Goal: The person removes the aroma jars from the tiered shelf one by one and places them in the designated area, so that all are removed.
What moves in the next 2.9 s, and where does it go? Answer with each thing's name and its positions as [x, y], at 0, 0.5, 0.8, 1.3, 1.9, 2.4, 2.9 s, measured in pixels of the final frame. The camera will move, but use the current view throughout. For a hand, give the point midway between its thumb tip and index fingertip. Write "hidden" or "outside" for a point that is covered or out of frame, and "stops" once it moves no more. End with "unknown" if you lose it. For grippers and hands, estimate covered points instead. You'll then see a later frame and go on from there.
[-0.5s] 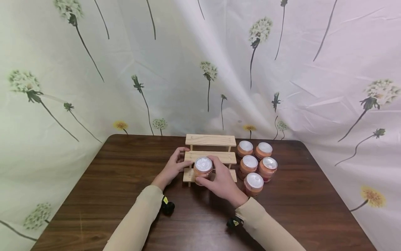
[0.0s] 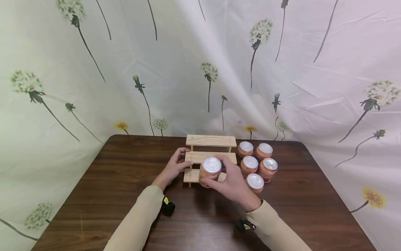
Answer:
orange can with silver top: [210, 172] [253, 165] [275, 169] [282, 177] [275, 187] stops
right hand: [200, 169] [244, 164] [267, 166] [273, 175] [266, 183] stops

